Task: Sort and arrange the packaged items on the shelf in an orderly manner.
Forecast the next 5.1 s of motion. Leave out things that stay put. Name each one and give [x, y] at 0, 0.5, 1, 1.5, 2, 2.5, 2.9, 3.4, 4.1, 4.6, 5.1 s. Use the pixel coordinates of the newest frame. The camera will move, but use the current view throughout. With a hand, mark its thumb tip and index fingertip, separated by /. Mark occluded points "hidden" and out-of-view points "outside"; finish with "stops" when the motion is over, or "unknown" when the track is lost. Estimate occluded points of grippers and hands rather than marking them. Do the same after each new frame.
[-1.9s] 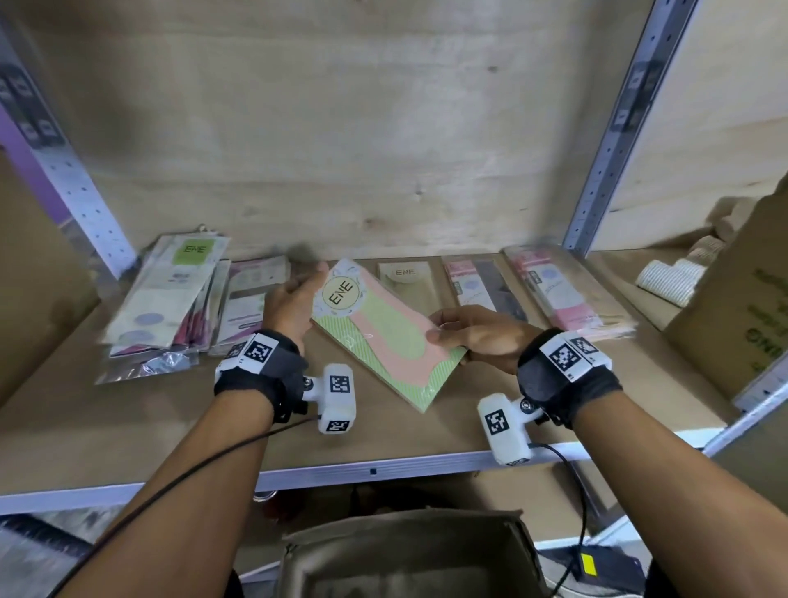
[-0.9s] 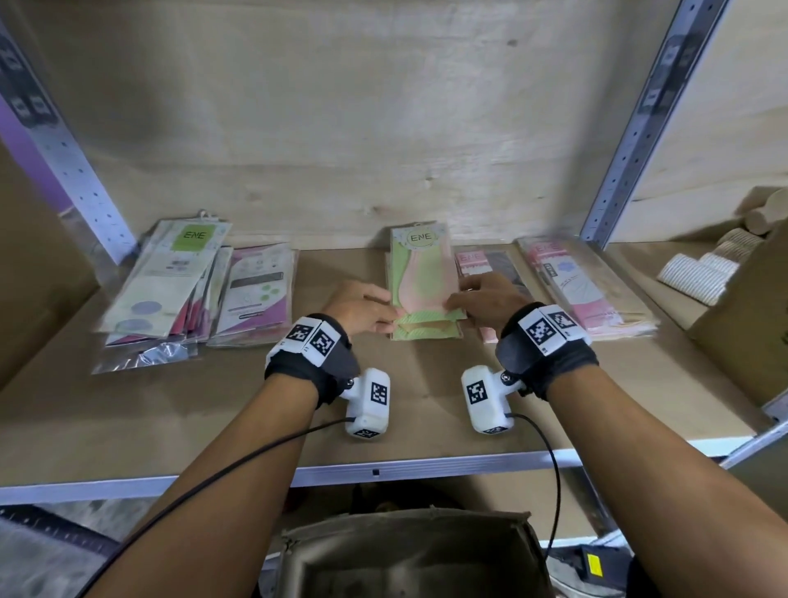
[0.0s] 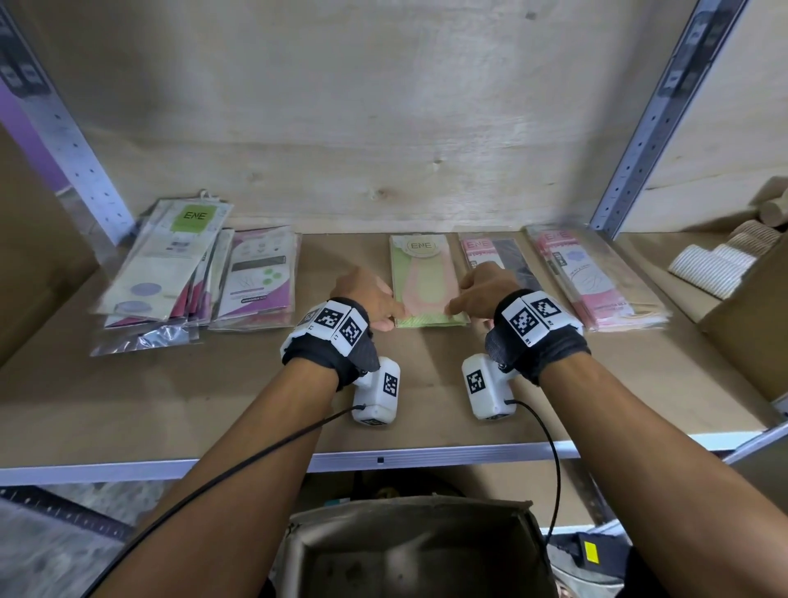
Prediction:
purple and white stocking packet: [257, 275] [257, 275] [261, 274] [339, 239] [413, 273] [421, 318] [415, 317] [393, 307] [346, 283] [340, 282] [330, 302]
left hand: [403, 310]/[396, 306] [249, 264]/[248, 257] [193, 285]/[205, 262] [322, 267]/[321, 254] [398, 266]/[395, 269] [337, 241]/[342, 253] [322, 240]/[328, 267] [265, 240]/[307, 273] [320, 311]/[312, 300] [311, 309]/[308, 300] [241, 268]/[251, 267]
right hand: [446, 311]/[464, 300] [320, 285]/[332, 290] [277, 302]/[312, 282] [392, 190]/[378, 219] [461, 306]/[465, 298] [485, 324]/[475, 309] [482, 319]/[472, 307] [447, 318]/[441, 306] [361, 304]/[387, 291] [351, 314]/[375, 292] [322, 282]/[334, 276]

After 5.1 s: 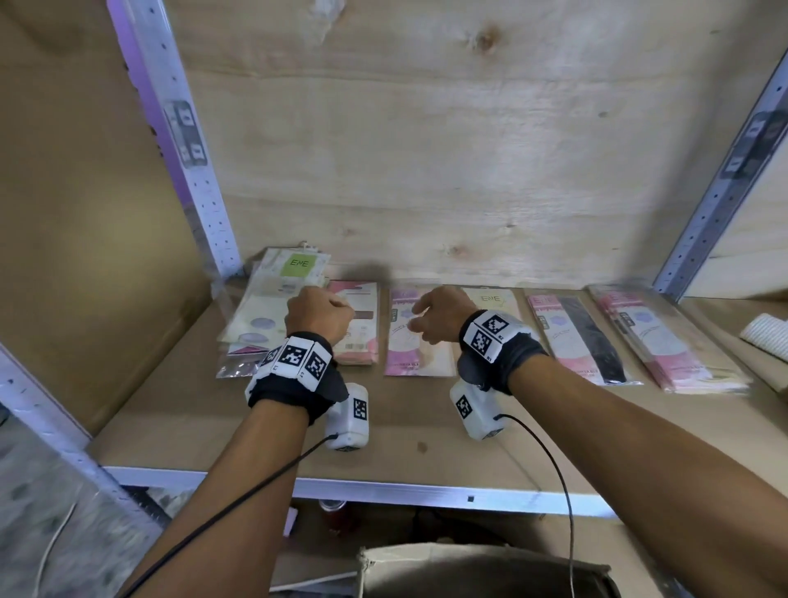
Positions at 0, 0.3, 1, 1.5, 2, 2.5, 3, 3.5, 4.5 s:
pink packet of beige stockings: [356, 321] [343, 322] [346, 297] [392, 314] [484, 352] [571, 319] [663, 306] [665, 327] [658, 333]
left hand: [346, 311]/[353, 310] [306, 313]/[313, 319] [319, 296]/[315, 302] [375, 304]/[369, 288] [436, 290]/[431, 297] [523, 232]/[522, 256] [669, 341]/[651, 321] [685, 357]/[660, 337] [604, 325]/[592, 320]
right hand: [411, 327]/[419, 322] [348, 337]/[373, 321] [359, 324]/[370, 313] [432, 360]/[434, 327] [541, 362]/[529, 346] [654, 360]/[638, 334] [712, 330]/[716, 325] [723, 356]/[740, 350] [714, 320]/[710, 311]

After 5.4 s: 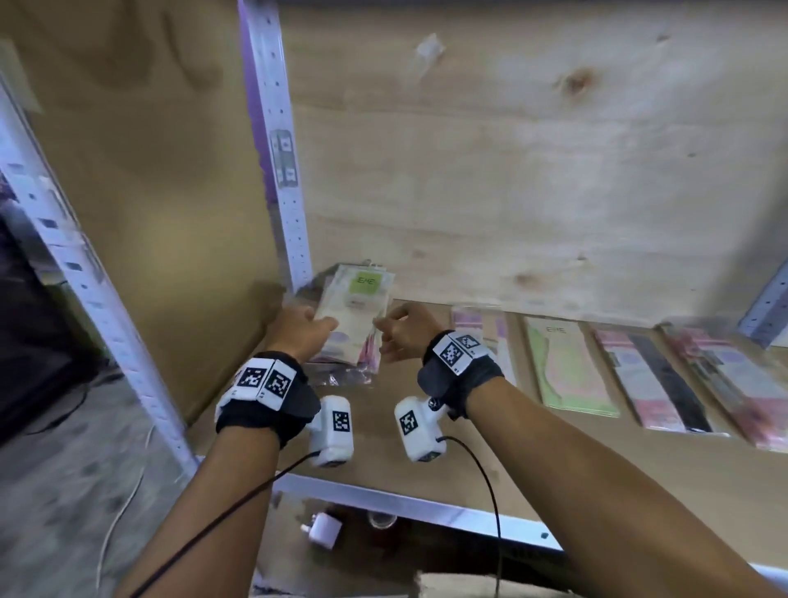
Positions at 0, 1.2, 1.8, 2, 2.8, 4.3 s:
green packet with grey foot socks: [352, 313] [419, 313] [530, 392] [536, 402] [568, 340] [573, 356]
left hand: [334, 322]/[329, 328] [426, 308]/[426, 304] [499, 319]/[496, 327] [489, 320]/[491, 336] [560, 378]/[541, 353] [490, 337]/[480, 328]
right hand: [375, 323]/[385, 326] [484, 368]/[476, 351] [596, 413]/[582, 398] [602, 419]/[590, 406] [598, 371]/[609, 364] [572, 364]/[571, 352]

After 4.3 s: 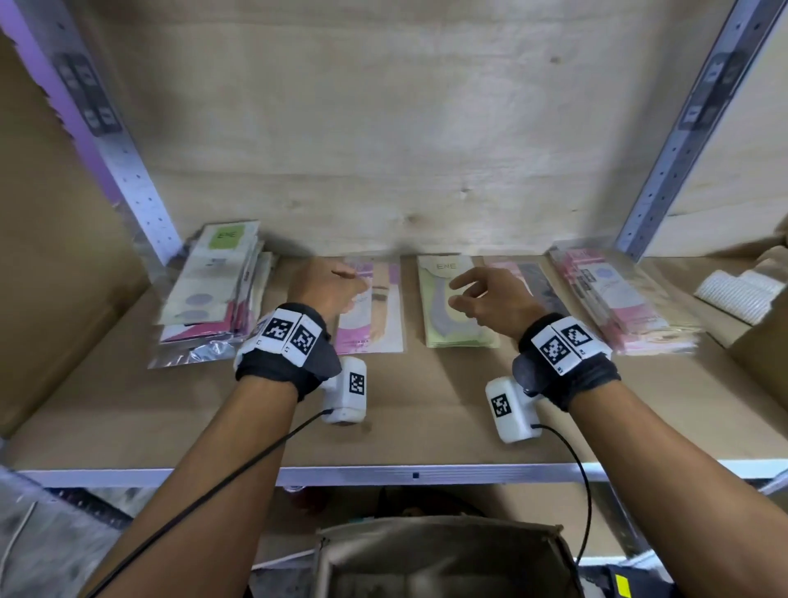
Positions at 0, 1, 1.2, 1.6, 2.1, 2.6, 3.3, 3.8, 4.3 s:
green packet with grey foot socks: [212, 273] [221, 277] [227, 290] [282, 272] [406, 304] [440, 350] [461, 290] [458, 290] [458, 299]
left hand: [366, 284]/[358, 277] [178, 308]/[179, 312] [193, 306]/[194, 311] [257, 230]/[270, 260] [389, 285]/[391, 281] [383, 277]/[383, 285] [444, 331]/[436, 320] [440, 318]/[423, 307] [441, 331]/[428, 319]
right hand: [449, 301]/[450, 289] [232, 311]/[241, 297] [250, 315]/[250, 306] [330, 313]/[325, 302] [461, 300]/[463, 293] [493, 359]/[484, 346] [480, 314]/[490, 311] [473, 312]/[490, 298] [474, 326]/[488, 306]

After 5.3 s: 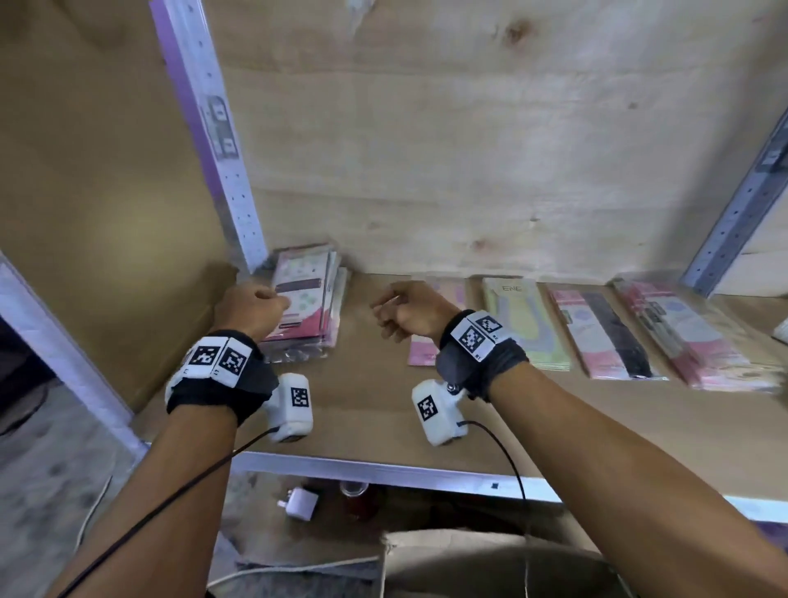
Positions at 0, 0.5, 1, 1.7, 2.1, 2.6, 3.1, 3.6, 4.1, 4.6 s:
pink packet of black stockings: [299, 292] [293, 298] [336, 303] [451, 307] [489, 361] [542, 325] [599, 299] [607, 325] [611, 328] [606, 323]
left hand: [289, 304]/[289, 309] [281, 312]/[281, 307] [296, 331]/[313, 299] [426, 288]/[428, 290] [440, 272]/[444, 289] [469, 245]/[481, 268] [598, 332]/[591, 313] [620, 351]/[584, 332] [615, 337]/[569, 311] [426, 293]/[423, 300]
right hand: [385, 318]/[376, 313] [317, 325]/[323, 314] [367, 300]/[368, 286] [482, 332]/[474, 327] [532, 372]/[516, 365] [605, 356]/[594, 334] [635, 334]/[642, 321] [638, 359]/[652, 346] [636, 355]/[647, 342] [534, 333]/[528, 328]

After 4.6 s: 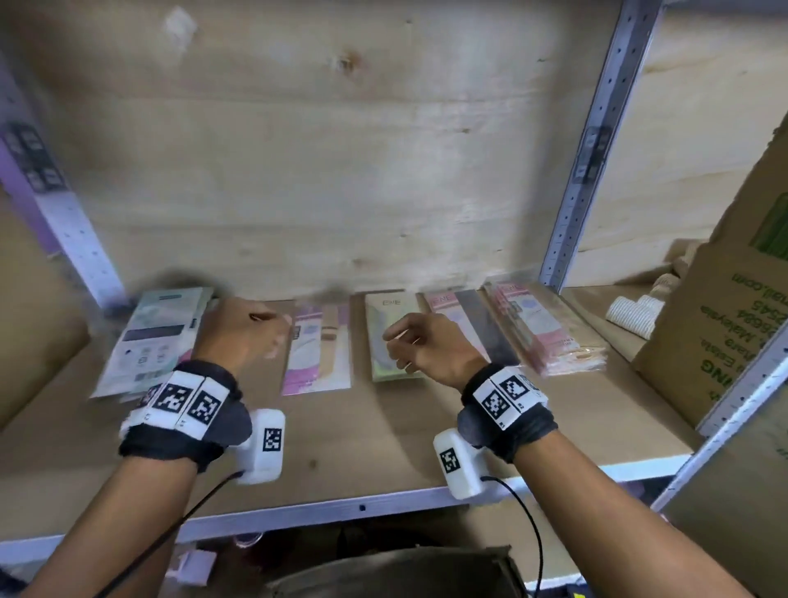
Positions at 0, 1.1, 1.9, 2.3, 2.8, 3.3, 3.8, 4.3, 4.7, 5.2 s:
light blue fishnet stocking packet: [154, 340] [156, 351] [294, 360] [351, 380] [359, 399] [348, 387] [360, 375] [349, 341] [326, 332] [317, 342]
left hand: [288, 320]/[284, 327] [132, 375]/[137, 380] [255, 330]/[260, 329] [289, 328]/[291, 325] [271, 314]/[269, 357] [272, 321]/[292, 343] [241, 311]/[270, 340] [328, 374]/[330, 379] [309, 380]/[302, 372] [295, 372]/[290, 373]
right hand: [391, 348]/[388, 343] [183, 370]/[195, 363] [328, 358]/[332, 331] [381, 381]/[377, 373] [392, 393]/[385, 383] [396, 387]/[387, 377] [407, 372]/[399, 369] [379, 360]/[384, 347] [343, 355]/[359, 347] [326, 365]/[350, 345]

